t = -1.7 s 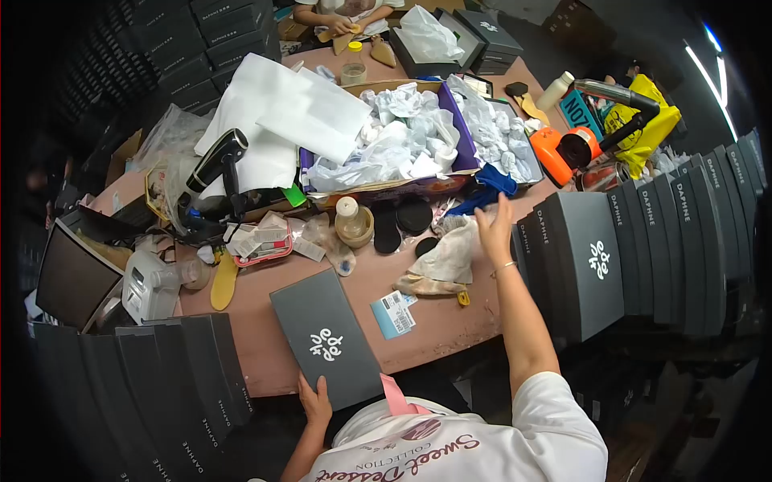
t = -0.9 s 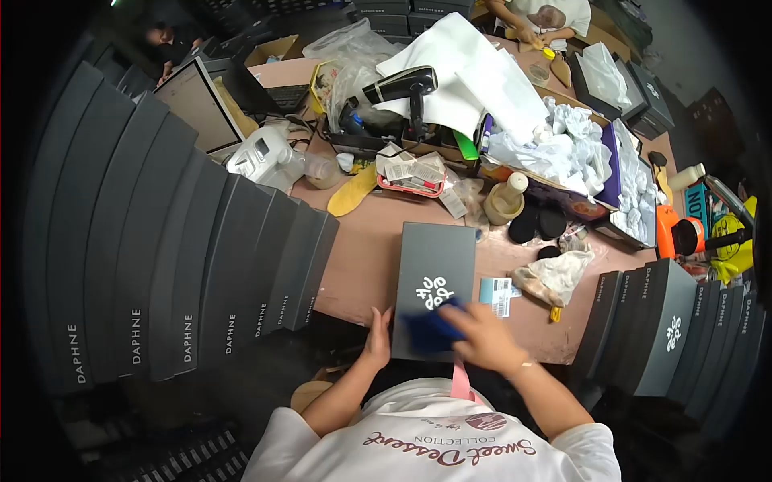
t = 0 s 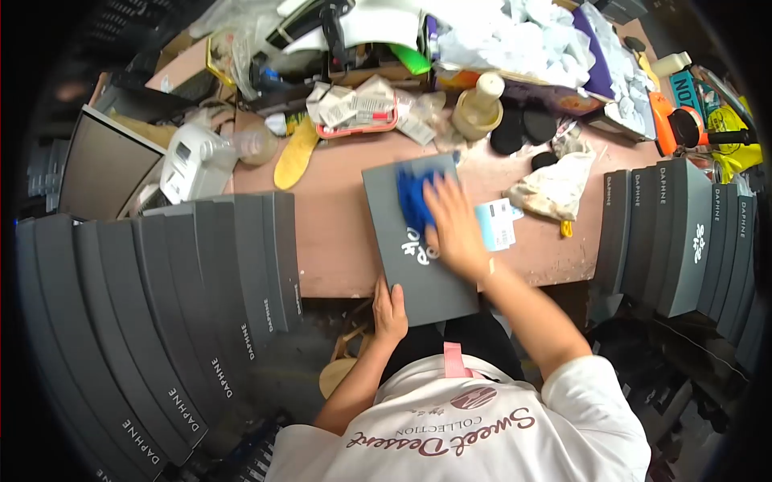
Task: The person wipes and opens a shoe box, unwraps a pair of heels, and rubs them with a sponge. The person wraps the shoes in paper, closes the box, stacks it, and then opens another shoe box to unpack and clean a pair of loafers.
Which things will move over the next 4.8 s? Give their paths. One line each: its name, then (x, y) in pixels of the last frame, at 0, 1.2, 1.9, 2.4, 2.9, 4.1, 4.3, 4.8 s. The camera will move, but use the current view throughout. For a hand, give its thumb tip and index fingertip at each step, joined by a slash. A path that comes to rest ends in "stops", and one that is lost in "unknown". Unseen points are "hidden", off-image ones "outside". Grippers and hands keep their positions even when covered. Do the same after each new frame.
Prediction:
dark grey shoe box lid: (419, 241) (427, 267) stops
grey shoe box base: (421, 249) (428, 277) stops
blue cloth: (417, 199) (542, 201) stops

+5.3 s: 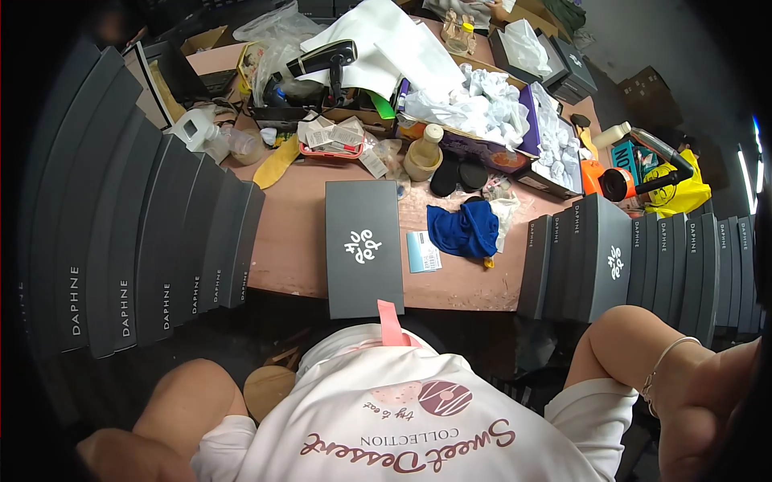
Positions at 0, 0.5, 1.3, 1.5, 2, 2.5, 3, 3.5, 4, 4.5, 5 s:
dark grey shoe box lid: (364, 247) (364, 247) (370, 241) (361, 228) (276, 257) stops
grey shoe box base: (364, 255) (364, 255) (369, 250) (399, 241) (373, 243) (383, 237) stops
white ribbed foam sheet: hidden hidden hidden hidden (388, 234) (381, 234) (391, 236) (299, 234) (317, 237) stops

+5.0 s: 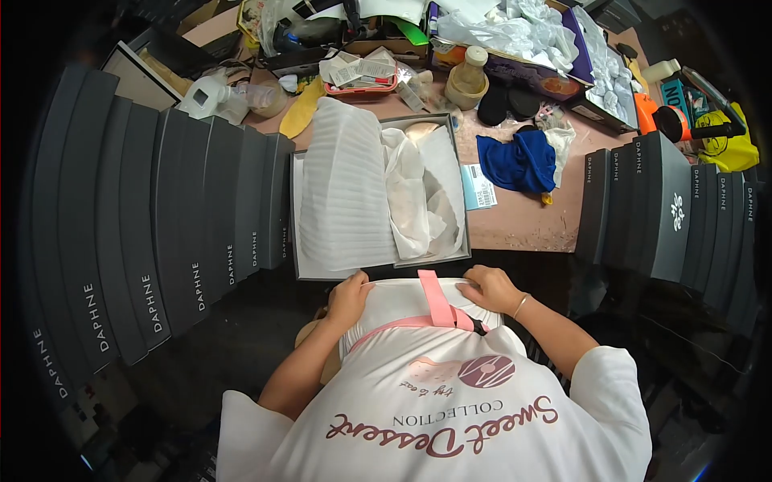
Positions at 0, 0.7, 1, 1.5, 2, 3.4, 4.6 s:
white ribbed foam sheet: (345, 190) (345, 190) (345, 190) (328, 206) (355, 175) stops
beige high-heeled shoe with bow: (409, 181) (409, 181) (409, 181) (406, 168) (383, 165) (309, 201) (309, 201)
beige high-heeled shoe with bow: (440, 211) (440, 211) (440, 211) (440, 211) hidden (423, 187) (480, 183)
white shoe wrapping bag: (407, 195) (407, 195) (407, 195) (399, 182) (364, 147) (308, 164) (308, 164)
white shoe wrapping bag: (440, 205) (440, 205) (440, 205) (440, 205) (440, 205) (405, 169) (443, 148)
left hand: (368, 285)/(363, 284) (419, 302)/(424, 285) (439, 258)/(443, 248) (393, 208)/(384, 182) (377, 189)/(377, 174) (334, 125)/(361, 118) (421, 165)/(437, 166)
right hand: (465, 282)/(470, 282) (481, 263)/(471, 256) (442, 221)/(431, 194) (409, 155)/(402, 146) (428, 192)/(444, 179) (497, 242)/(484, 208) (550, 218)/(533, 215)

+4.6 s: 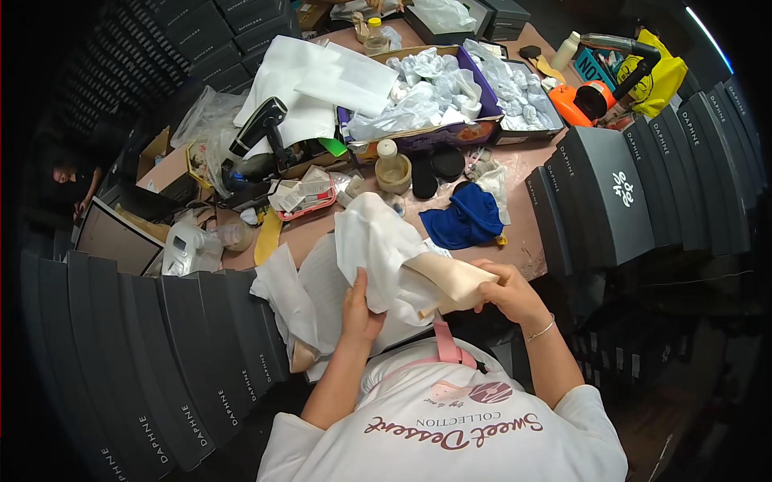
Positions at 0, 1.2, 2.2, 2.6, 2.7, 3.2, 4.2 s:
beige high-heeled shoe with bow: (296, 331) (292, 324) (301, 337) (355, 293) (348, 298) (352, 352) (266, 360)
beige high-heeled shoe with bow: (422, 265) (375, 275) stops
white shoe wrapping bag: (286, 301) (272, 311) (272, 320) (263, 308) (242, 323) (242, 323) (269, 314)
left hand: (365, 273)/(381, 267) (310, 347)/(307, 340) (245, 296)/(258, 291) (300, 320)/(276, 299) (321, 324)/(302, 302) (317, 337)/(348, 324) (242, 356)/(275, 331)
right hand: (479, 278)/(466, 279) (319, 353)/(314, 343) (351, 372)/(349, 365) (399, 344)/(396, 337) (380, 353)/(378, 345) (354, 343)/(354, 335) (321, 321)/(304, 290)

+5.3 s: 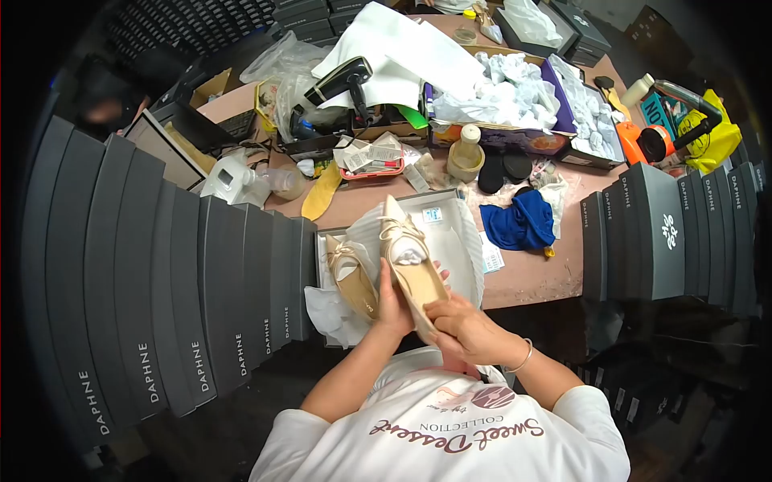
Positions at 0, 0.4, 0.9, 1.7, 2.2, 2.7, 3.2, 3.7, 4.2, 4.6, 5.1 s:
beige high-heeled shoe with bow: (414, 268) (424, 311) (393, 298) (396, 290) (385, 297) (400, 312) (401, 303) (387, 307) (416, 310) (435, 268) (444, 250)
crumpled paper toe stuffing: (408, 252) (405, 280) (405, 272) (441, 263) (441, 263) (441, 263) (441, 263) (433, 261) (404, 282) (426, 267) (451, 250)
white shoe toe insert: hidden hidden (377, 276) (398, 269) (382, 285) (385, 287) (388, 287) (375, 285) hidden hidden hidden
left hand: (387, 265)/(418, 261) (387, 289)/(417, 282) (368, 285)/(398, 279) (361, 272)/(391, 267) (359, 284)/(389, 277) (368, 290)/(400, 287) (381, 289)/(408, 286) (362, 295)/(395, 292) (401, 297)/(431, 299) (342, 293)/(344, 290) (349, 282)/(348, 266)
right hand: (439, 325)/(438, 311) (414, 289)/(415, 275) (405, 279)/(406, 269) (419, 283)/(411, 275) (397, 314)/(392, 307) (400, 286)/(399, 280) (403, 284)/(402, 274) (434, 274)/(433, 258) (412, 278)/(412, 249) (425, 257)/(424, 231) (396, 360)/(380, 320)

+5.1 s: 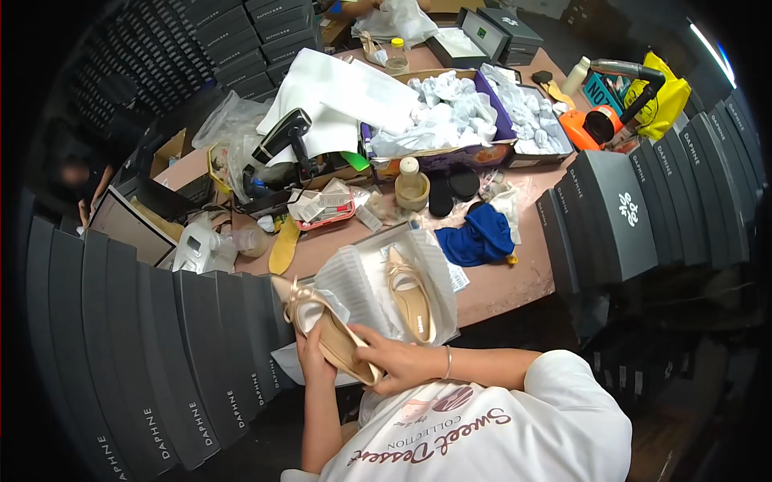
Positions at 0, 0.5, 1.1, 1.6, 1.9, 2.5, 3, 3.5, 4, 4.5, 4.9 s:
beige high-heeled shoe with bow: (328, 331) (407, 288) (416, 281) (415, 275) (411, 273) (410, 270) (407, 268) (409, 268) (439, 293) (414, 328) (381, 343)
crumpled white paper wad: hidden hidden hidden hidden hidden hidden hidden (467, 129) (416, 289) (396, 311) (377, 323)
left hand: (319, 328)/(316, 314) (388, 294)/(386, 289) (394, 296)/(390, 294) (392, 290)/(389, 288) (391, 288)/(387, 286) (391, 285)/(388, 285) (389, 283)/(387, 285) (387, 281)/(391, 282) (416, 301)/(403, 294) (407, 327)/(386, 316) (386, 344)/(367, 327)
right hand: (374, 393)/(352, 359) (491, 130)/(487, 127) (476, 114)/(474, 107) (484, 124)/(482, 121) (482, 151)/(482, 149) (456, 137)/(450, 141) (446, 156)/(443, 155) (463, 136)/(456, 125) (430, 293)/(423, 284) (413, 312)/(414, 303) (384, 313)/(363, 283)

